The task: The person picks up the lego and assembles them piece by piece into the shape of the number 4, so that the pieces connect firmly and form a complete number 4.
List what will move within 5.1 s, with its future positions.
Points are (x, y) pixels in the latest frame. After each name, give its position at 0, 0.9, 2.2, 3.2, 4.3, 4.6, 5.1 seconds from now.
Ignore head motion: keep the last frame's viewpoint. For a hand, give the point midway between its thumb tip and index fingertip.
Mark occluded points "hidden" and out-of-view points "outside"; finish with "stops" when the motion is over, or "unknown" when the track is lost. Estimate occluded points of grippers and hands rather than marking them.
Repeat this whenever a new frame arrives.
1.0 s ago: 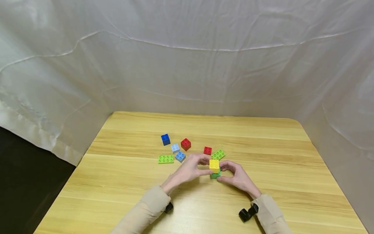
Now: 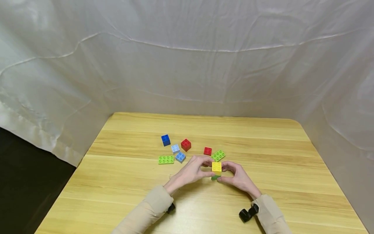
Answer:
left hand: (217, 169) (217, 169) (219, 170) (218, 170) (213, 159) (216, 158) (218, 157)

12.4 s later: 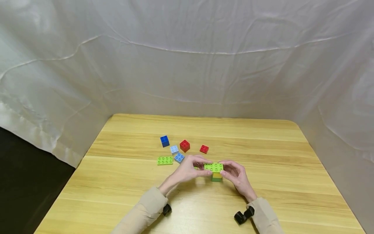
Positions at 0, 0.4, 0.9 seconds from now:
left hand: (213, 169) (212, 168) (206, 166)

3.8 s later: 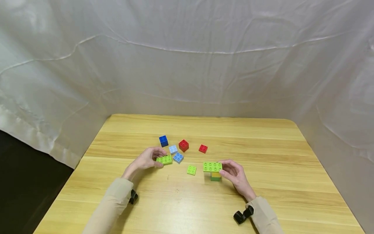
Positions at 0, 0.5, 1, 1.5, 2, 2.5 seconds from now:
lime green 2x4 plate: (164, 160) (165, 157) (165, 151) (167, 147) (176, 147) hidden
left hand: (166, 160) (167, 156) (167, 150) (169, 145) (178, 147) unknown

